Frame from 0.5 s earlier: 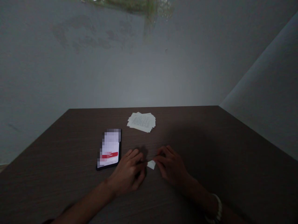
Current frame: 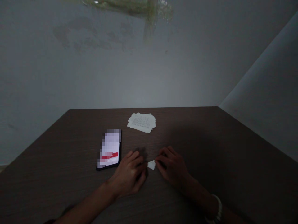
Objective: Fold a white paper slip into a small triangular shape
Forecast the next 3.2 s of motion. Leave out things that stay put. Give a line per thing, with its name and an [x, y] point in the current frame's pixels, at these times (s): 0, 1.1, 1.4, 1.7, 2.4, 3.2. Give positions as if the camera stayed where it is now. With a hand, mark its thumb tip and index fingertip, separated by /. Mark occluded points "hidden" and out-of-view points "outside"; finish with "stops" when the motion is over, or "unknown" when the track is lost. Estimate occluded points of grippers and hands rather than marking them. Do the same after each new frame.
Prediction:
left hand: [145, 171]/[147, 172] [145, 170]/[144, 173] [145, 170]/[144, 172] [145, 169]/[145, 173] [147, 168]/[148, 165] [147, 165]/[148, 166]
right hand: [158, 160]/[157, 163] [155, 166]/[156, 162] [155, 167]/[152, 163] [155, 166]/[155, 163] [159, 167]/[157, 164] [156, 168]/[156, 167]

